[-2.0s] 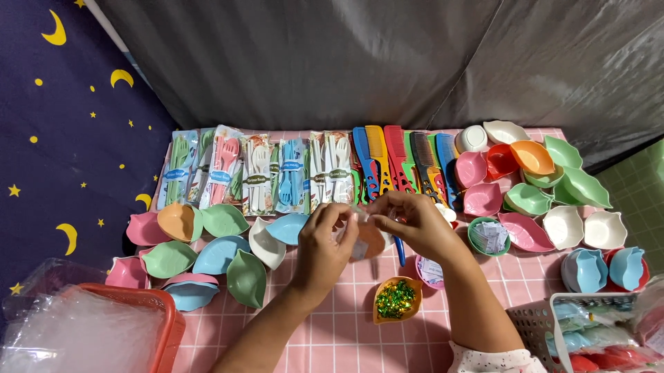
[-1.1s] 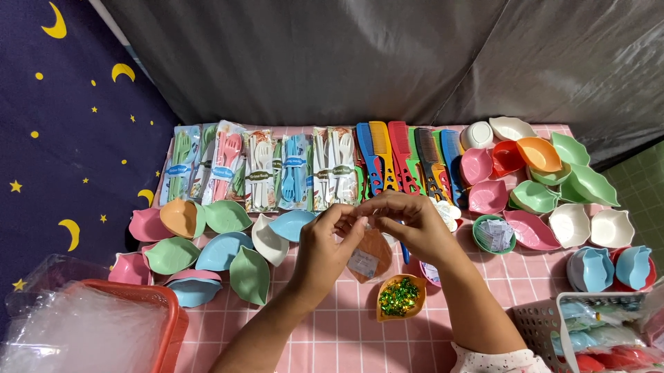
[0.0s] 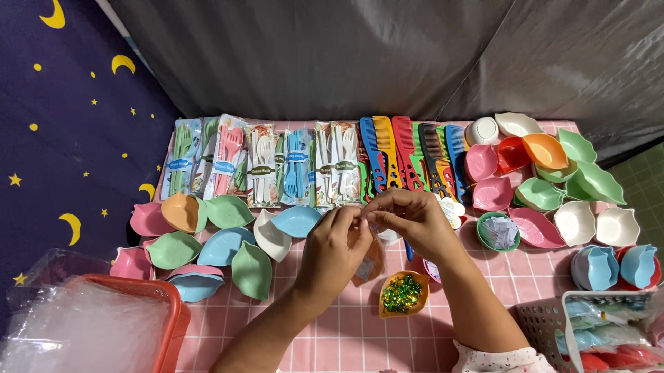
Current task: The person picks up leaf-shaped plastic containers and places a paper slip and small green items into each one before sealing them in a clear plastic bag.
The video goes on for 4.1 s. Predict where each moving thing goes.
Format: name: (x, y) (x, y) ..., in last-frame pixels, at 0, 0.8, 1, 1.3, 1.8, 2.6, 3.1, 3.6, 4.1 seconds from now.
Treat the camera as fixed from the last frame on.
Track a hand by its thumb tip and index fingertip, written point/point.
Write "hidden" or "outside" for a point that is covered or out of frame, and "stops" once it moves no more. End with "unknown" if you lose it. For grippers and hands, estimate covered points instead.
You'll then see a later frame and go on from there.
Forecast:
orange leaf-shaped dish with paper slip in a clear bag: (367, 260) (362, 252) (364, 252) (366, 249) (363, 249) (373, 245) (370, 261) (365, 254) (360, 243)
left hand: (364, 222)/(362, 219) (355, 211)/(353, 215) (356, 209)/(359, 214) (359, 217)/(360, 212) (360, 214)/(359, 216) (357, 217)/(359, 216) (369, 220)/(363, 222) (368, 222)/(381, 209) (356, 204)/(363, 209)
right hand: (366, 216)/(358, 211) (365, 219)/(360, 216) (365, 218)/(359, 215) (367, 215)/(358, 211) (369, 215)/(360, 199) (369, 221)/(359, 212) (368, 222)/(359, 214) (368, 221)/(363, 218) (371, 206)/(367, 192)

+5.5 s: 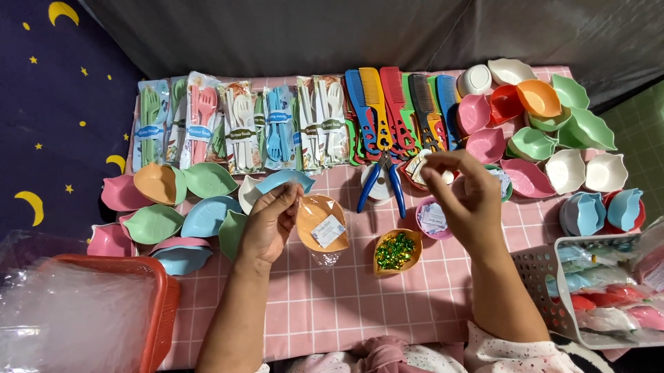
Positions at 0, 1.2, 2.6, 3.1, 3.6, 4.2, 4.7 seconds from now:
orange leaf-shaped dish with paper slip in a clear bag: (322, 225) (317, 240) (338, 232) (351, 207) (359, 233) (364, 233) (369, 230)
green metallic twist tie: hidden hidden (367, 196) (376, 180) (355, 205) (354, 204) (363, 198)
left hand: (294, 185)/(302, 192) (316, 212)/(319, 223) (357, 195)/(359, 202) (350, 184)/(355, 185) (356, 193)/(360, 191) (359, 192)/(361, 195) (361, 200)/(363, 192)
right hand: (418, 172)/(420, 159) (400, 237)/(403, 234) (373, 198)/(368, 197) (385, 183)/(379, 185) (368, 204)/(366, 206) (365, 202)/(364, 199) (369, 201)/(368, 198)

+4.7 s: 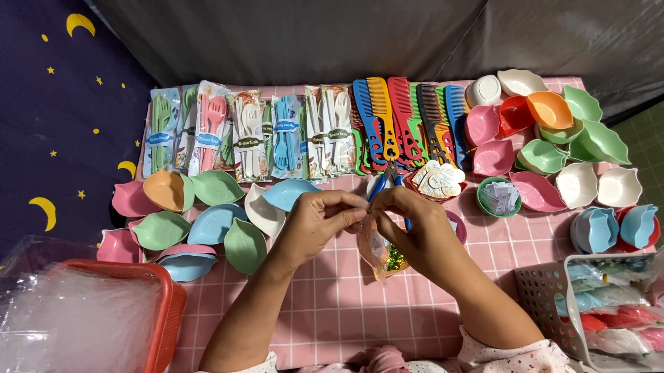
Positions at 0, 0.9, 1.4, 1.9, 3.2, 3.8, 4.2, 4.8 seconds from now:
orange leaf-shaped dish with paper slip in a clear bag: (373, 243) (373, 237) (367, 238) (364, 231) (351, 212) (353, 210) (369, 244) (367, 218)
green metallic twist tie: (368, 211) (365, 203) (364, 210) hidden hidden hidden (385, 213) hidden
left hand: (366, 212)/(369, 204) (360, 206)/(360, 196) (360, 207)/(356, 194) (360, 206)/(357, 192) (366, 202)/(365, 189) (380, 210)/(378, 199) (379, 214)/(388, 213) (359, 191)/(362, 180)
right hand: (374, 215)/(373, 212) (378, 211)/(373, 201) (369, 211)/(362, 205) (374, 210)/(374, 208) (376, 201)/(375, 198) (362, 213)/(374, 163) (387, 199)/(380, 192) (365, 202)/(363, 192)

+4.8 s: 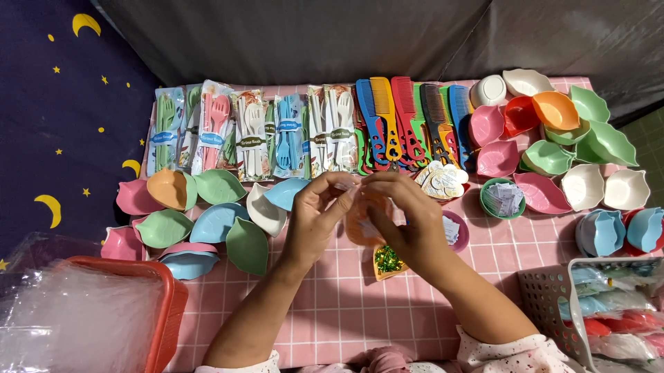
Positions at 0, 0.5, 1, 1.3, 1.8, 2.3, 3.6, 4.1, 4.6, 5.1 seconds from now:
orange leaf-shaped dish with paper slip in a clear bag: (367, 219) (375, 212) (373, 219) (373, 220) (373, 214) (360, 235) (356, 213) (355, 218) (360, 223) (358, 216)
left hand: (359, 191)/(363, 180) (355, 191)/(356, 196) (358, 196)/(355, 208) (355, 195)/(351, 210) (351, 189)/(355, 190) (363, 197)/(343, 187) (374, 210)/(379, 208) stops
right hand: (365, 202)/(363, 192) (356, 205)/(370, 200) (352, 203)/(357, 197) (355, 203)/(363, 204) (352, 202)/(358, 194) (364, 195)/(359, 193) (372, 194)/(368, 196) (370, 197)/(364, 198) (380, 193)/(369, 180) (375, 195)/(371, 195)

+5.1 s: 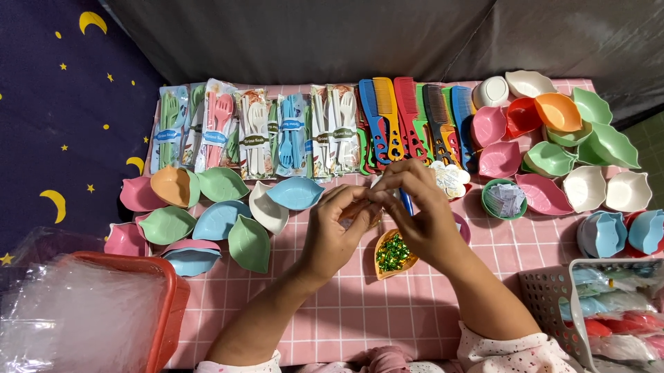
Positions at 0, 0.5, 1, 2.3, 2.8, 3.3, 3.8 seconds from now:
orange leaf-shaped dish with paper slip in a clear bag: (360, 214) (362, 221) (362, 207) (358, 206) (359, 205) (355, 206) (377, 204)
green metallic twist tie: hidden hidden hidden hidden hidden (336, 180) (360, 191)
left hand: (375, 208)/(380, 205) (380, 208)/(382, 204) (352, 182)/(349, 178) (333, 173)/(337, 171) (334, 171)/(338, 169) (330, 171)/(336, 166) (355, 187)/(359, 183)
right hand: (377, 193)/(373, 193) (380, 189)/(371, 191) (340, 225)/(365, 175) (339, 221)/(338, 181) (343, 220)/(336, 183) (336, 224)/(356, 165) (356, 197)/(366, 188)

